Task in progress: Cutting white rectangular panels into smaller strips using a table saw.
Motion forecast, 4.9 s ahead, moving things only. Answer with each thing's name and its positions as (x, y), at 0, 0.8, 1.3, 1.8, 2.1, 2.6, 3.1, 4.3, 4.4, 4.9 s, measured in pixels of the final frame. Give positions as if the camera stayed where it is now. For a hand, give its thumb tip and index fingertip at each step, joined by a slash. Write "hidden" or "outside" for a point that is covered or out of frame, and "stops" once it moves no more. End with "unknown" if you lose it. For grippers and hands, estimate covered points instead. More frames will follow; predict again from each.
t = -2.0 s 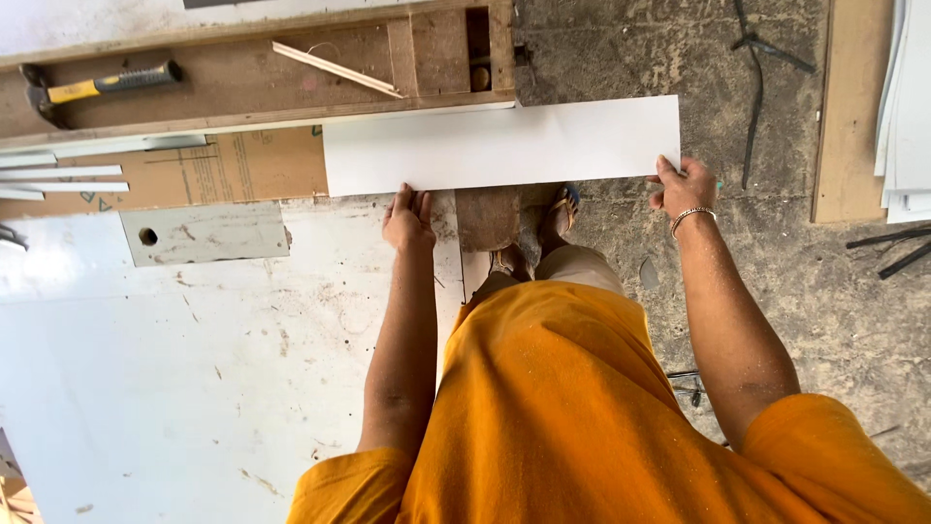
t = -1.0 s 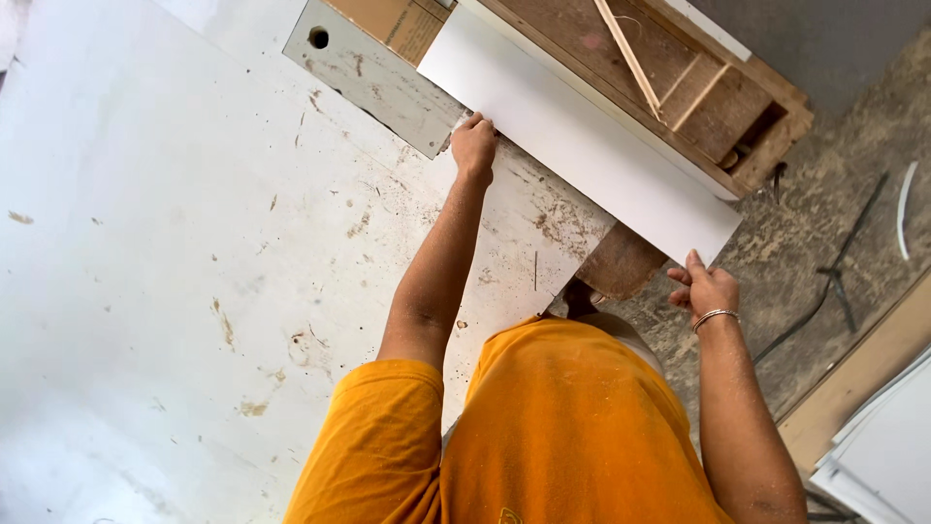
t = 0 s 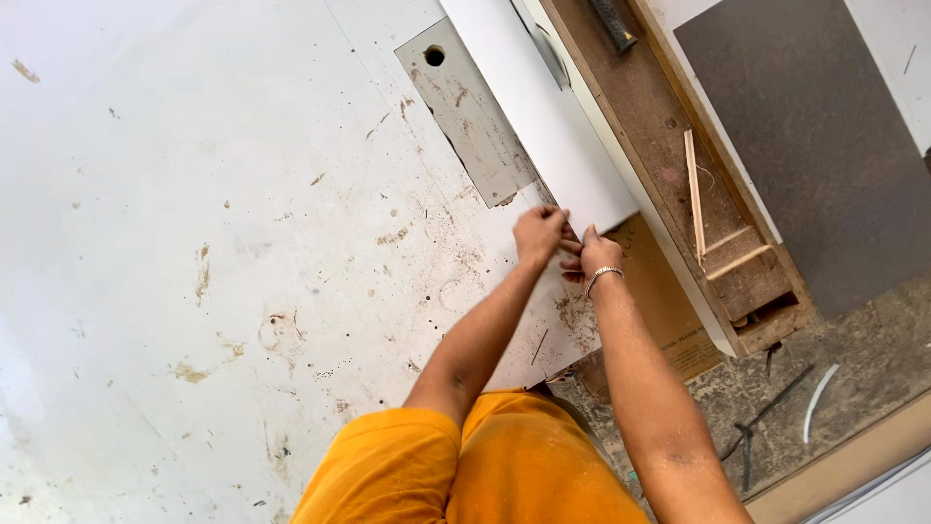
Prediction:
white rectangular panel: (535, 95) (489, 21) (579, 210) (666, 334) (688, 345) (680, 313) (629, 234) (546, 88) (533, 71) outside
left hand: (572, 217)/(568, 218) (492, 79)/(488, 84) (565, 240)/(552, 238) (598, 266)/(593, 265) (620, 277)/(610, 272) (604, 246)/(597, 233) (555, 171)/(549, 163) (570, 180)/(564, 187) (555, 164)/(552, 170) (507, 77)/(508, 80)
right hand: (595, 226)/(581, 237) (602, 297)/(588, 308) (631, 368)/(633, 361) (733, 472)/(728, 471) (752, 485)/(748, 486) (741, 450)/(729, 456) (704, 371)/(691, 381) (633, 283)/(630, 292) (630, 293)/(628, 299) (621, 310)/(613, 319)

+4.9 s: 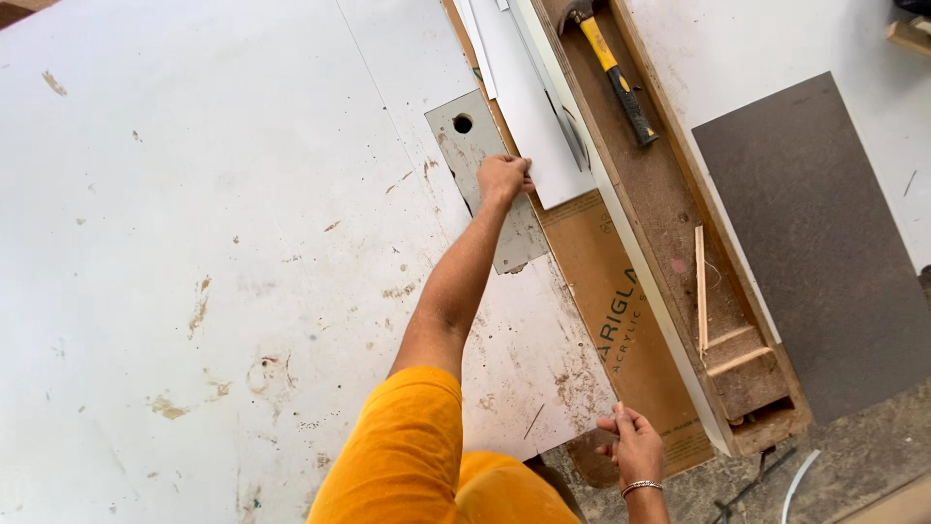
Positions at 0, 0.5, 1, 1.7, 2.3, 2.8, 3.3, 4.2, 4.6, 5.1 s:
white rectangular panel: (516, 76) (511, 80) (565, 314) (672, 408) (650, 352) (615, 272) (581, 203) (542, 115) (525, 101) (572, 289)
left hand: (529, 163)/(529, 166) (516, 163)/(517, 175) (587, 397)/(584, 387) (635, 367)/(620, 356) (600, 292)/(597, 292) (593, 270)/(578, 255) (608, 329)/(604, 325) (537, 162)/(537, 164) (516, 125)/(517, 130) (613, 399)/(604, 401)
right hand: (618, 405)/(609, 411) (623, 410)/(612, 414) (616, 457)/(614, 456) outside (719, 501)/(703, 510) (676, 410)/(659, 421) (629, 333)/(619, 350) (609, 416)/(600, 422) (625, 414)/(617, 420) (628, 447)/(622, 450)

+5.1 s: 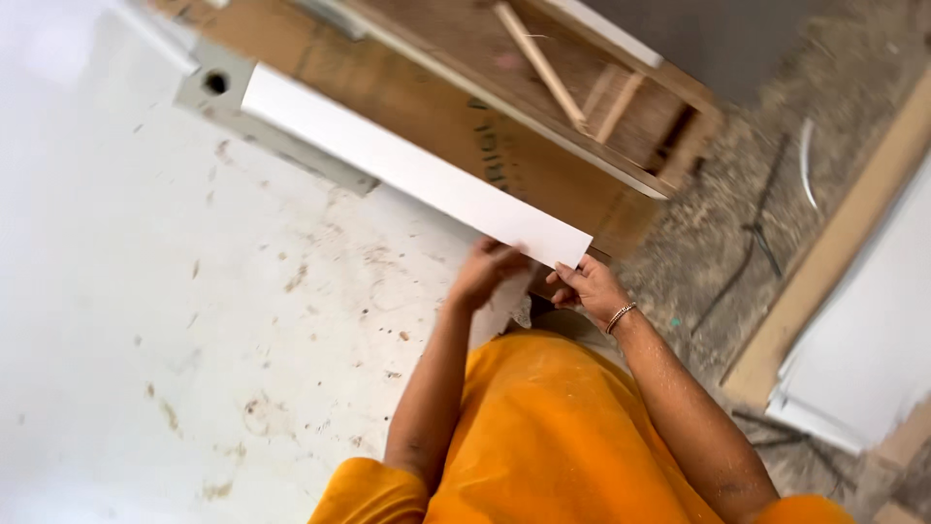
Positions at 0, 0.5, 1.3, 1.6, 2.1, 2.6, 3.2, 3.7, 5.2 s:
white rectangular panel: (416, 167) (585, 213) (593, 188) (560, 165) (494, 126) (438, 101) (379, 64) (306, 37) (575, 213)
left hand: (514, 234)/(516, 240) (505, 192)/(500, 192) (489, 162)/(492, 163) (460, 138)/(463, 138) (434, 123)/(434, 120) (445, 136)/(435, 134) (448, 134)/(452, 139) (356, 85)/(366, 89) (537, 194)/(531, 198)
right hand: (558, 263)/(559, 267) (712, 300)/(712, 303) (722, 269)/(721, 277) (693, 244)/(693, 256) (632, 210)/(633, 224) (576, 185)/(570, 198) (485, 136)/(480, 154) (516, 192)/(514, 205) (697, 289)/(696, 292)

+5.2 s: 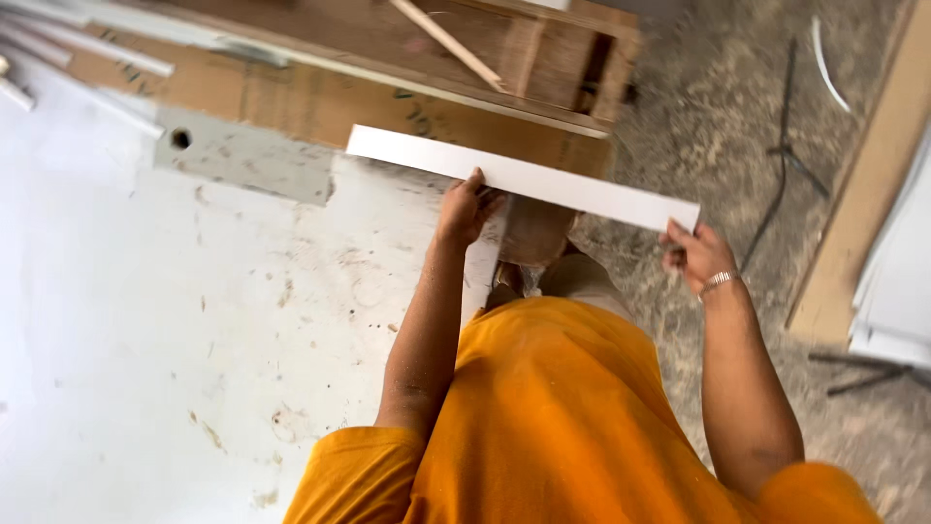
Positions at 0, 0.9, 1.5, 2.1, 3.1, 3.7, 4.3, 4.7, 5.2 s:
white rectangular panel: (522, 179) (528, 134) (417, 109) (316, 87) (256, 74) (181, 82) (136, 115) (325, 210) (417, 261)
left hand: (476, 169)/(477, 175) (455, 139)/(448, 137) (399, 126)/(376, 118) (371, 124)/(351, 108) (344, 111)/(322, 109) (185, 122)/(177, 128) (245, 165)/(232, 158) (465, 272)/(456, 243) (358, 238)/(367, 248)
right hand: (666, 224)/(669, 229) (684, 175)/(675, 189) (568, 149)/(568, 169) (452, 125)/(453, 143) (490, 181)/(510, 209) (558, 178)/(561, 204) (555, 174)/(554, 197) (487, 254)/(484, 219) (547, 269)/(547, 261)

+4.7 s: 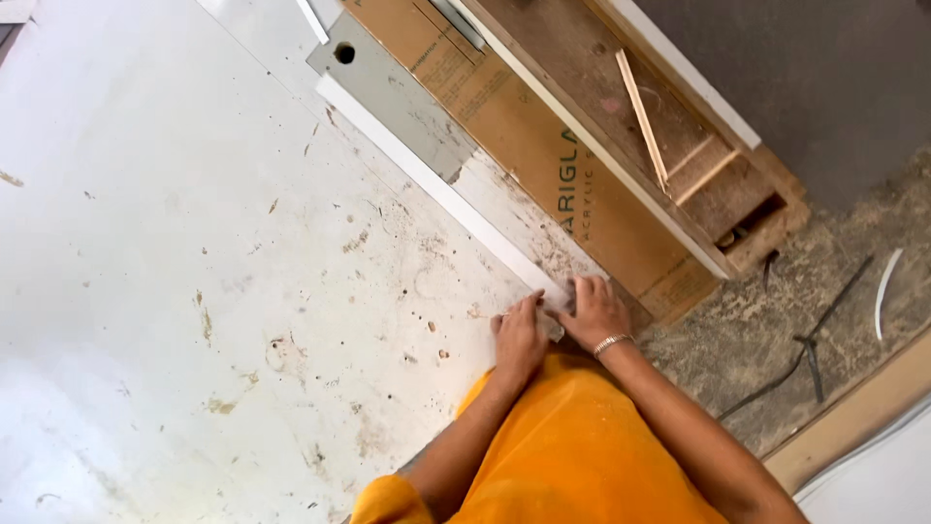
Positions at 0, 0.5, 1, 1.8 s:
white rectangular panel: (444, 194) (501, 289) (668, 271) (680, 261)
left hand: (534, 321)/(539, 290) (459, 235)/(455, 245) (623, 223)/(607, 220) (644, 257)/(641, 225)
right hand: (557, 313)/(572, 282) (612, 365)/(613, 356) (774, 378)/(783, 376) (786, 374)/(786, 378)

